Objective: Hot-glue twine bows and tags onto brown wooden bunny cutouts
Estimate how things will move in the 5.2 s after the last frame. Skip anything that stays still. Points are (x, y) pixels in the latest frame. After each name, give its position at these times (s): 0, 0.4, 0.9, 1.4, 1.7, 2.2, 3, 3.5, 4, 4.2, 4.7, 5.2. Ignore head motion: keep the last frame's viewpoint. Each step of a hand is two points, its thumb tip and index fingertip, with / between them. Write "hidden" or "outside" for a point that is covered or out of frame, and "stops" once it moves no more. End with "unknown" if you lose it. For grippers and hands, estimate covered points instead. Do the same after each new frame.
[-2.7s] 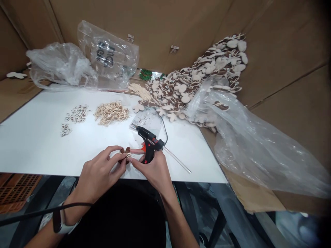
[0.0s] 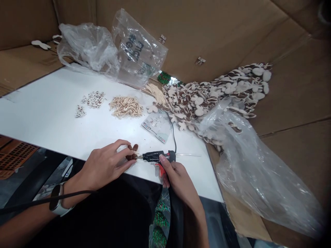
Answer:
black hot glue gun: (158, 157) (157, 156) (158, 157) (157, 157) (157, 157) (158, 157) (158, 156) (158, 156) (158, 156) (159, 157) (165, 155) (170, 156)
left hand: (134, 158)/(133, 154) (133, 157)/(132, 153) (133, 156)/(132, 153) (134, 157)/(132, 153) (134, 157)/(132, 153) (133, 156)/(132, 153) (133, 155)/(132, 153) (132, 155)/(130, 153) (131, 155)/(130, 153) (131, 155)/(130, 153) (131, 155)/(132, 151) (133, 155)/(132, 144)
right hand: (159, 152)/(160, 179) (158, 153)/(160, 178) (159, 153)/(160, 180) (158, 153)/(160, 181) (158, 153)/(160, 180) (158, 153)/(161, 180) (158, 153)/(160, 179) (158, 153)/(160, 178) (158, 153)/(158, 177) (159, 153)/(161, 180) (166, 153)/(166, 180) (172, 156)/(164, 176)

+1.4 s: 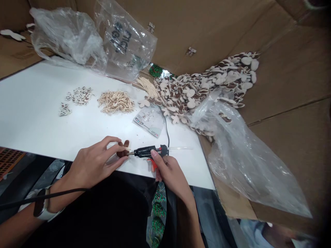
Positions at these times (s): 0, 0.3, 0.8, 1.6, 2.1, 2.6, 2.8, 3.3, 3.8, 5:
black hot glue gun: (150, 152) (150, 152) (151, 151) (150, 151) (151, 151) (151, 151) (152, 151) (158, 149) (162, 150) (161, 149)
left hand: (126, 153)/(124, 150) (126, 153)/(124, 150) (125, 153)/(124, 150) (124, 152)/(124, 150) (124, 152)/(122, 150) (123, 152)/(122, 150) (123, 152)/(122, 150) (122, 152)/(124, 148) (124, 152)/(124, 140) (83, 99)/(81, 104)
right hand: (150, 148)/(154, 175) (150, 148)/(154, 174) (151, 148)/(154, 175) (150, 148)/(154, 173) (150, 148)/(153, 173) (150, 148)/(152, 172) (151, 148)/(155, 174) (158, 147)/(160, 174) (164, 150)/(157, 170) (158, 150)/(157, 169)

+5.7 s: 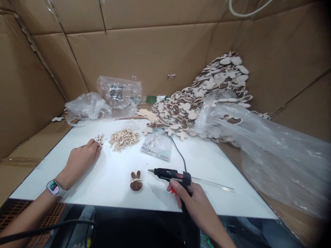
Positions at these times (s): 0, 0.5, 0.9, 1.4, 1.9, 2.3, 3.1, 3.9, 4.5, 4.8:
black hot glue gun: (172, 176) (172, 173) (161, 167) (163, 168) (162, 168) (158, 168) (156, 168) (165, 166) stops
small pale tag: hidden (110, 159) (133, 182) (140, 185) (143, 186) (139, 187) (139, 186) (139, 186) (138, 184) (139, 183)
left hand: (99, 146)/(98, 149) (109, 161)/(107, 164) (122, 180)/(128, 182) (129, 178)/(132, 176) (133, 189)/(140, 177) (132, 189)/(140, 178) (132, 189)/(139, 175) (127, 193)/(139, 190) (127, 191)/(139, 187) (130, 192)/(143, 186)
right hand: (168, 177)/(182, 204) (157, 176)/(167, 193) (137, 182)/(146, 182) (142, 181)/(151, 182) (144, 182)/(153, 184) (141, 182)/(148, 183) (141, 179)/(148, 178) (154, 170)/(157, 182) (156, 169)/(159, 180) (156, 169)/(158, 178)

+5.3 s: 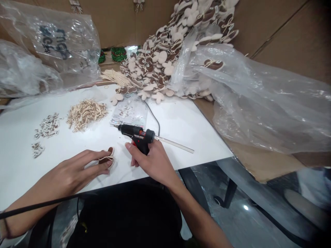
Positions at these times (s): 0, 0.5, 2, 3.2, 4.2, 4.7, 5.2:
brown bunny cutout with twine bow: (106, 158) (105, 160) (104, 160) (107, 159) (103, 148) hidden hidden
left hand: (98, 171)/(114, 165) (103, 172)/(116, 167) (109, 161)/(110, 159) (96, 155)/(103, 149) (93, 153)/(100, 147) (75, 117)/(83, 110) outside
right hand: (126, 144)/(130, 151) (124, 146)/(130, 154) (125, 144)/(131, 157) (126, 143)/(132, 160) (127, 142)/(131, 155) (127, 138)/(133, 149) (129, 136)/(134, 144)

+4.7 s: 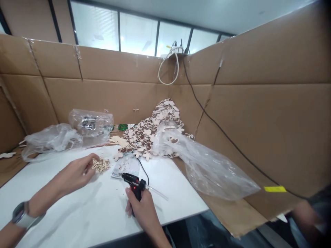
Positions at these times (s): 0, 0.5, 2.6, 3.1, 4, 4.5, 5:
brown bunny cutout with pale back: hidden hidden (11, 153) (9, 154) (50, 173) (91, 196) (98, 192)
left hand: (93, 168)/(98, 163) (104, 113)/(99, 103) (23, 154)/(20, 149) (21, 159)/(18, 154) (27, 202)/(49, 179) (68, 227)/(91, 201) (83, 222)/(97, 208)

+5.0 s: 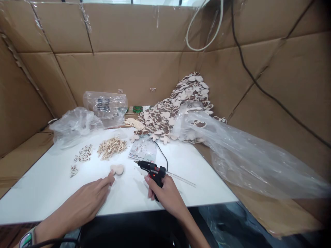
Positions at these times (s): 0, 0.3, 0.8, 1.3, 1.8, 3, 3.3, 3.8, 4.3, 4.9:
brown bunny cutout with pale back: (117, 169) (116, 169) (120, 166) (121, 163) (122, 165) (122, 170) (122, 171) (122, 174) (121, 172) (124, 175)
left hand: (106, 193)/(118, 183) (107, 180)/(110, 176) (121, 169)/(120, 168) (120, 165)/(122, 165) (120, 167)/(121, 169) (119, 167)/(118, 168) (119, 170)/(124, 172) (121, 170)/(120, 168) (117, 167)/(119, 162) (123, 176)/(125, 169)

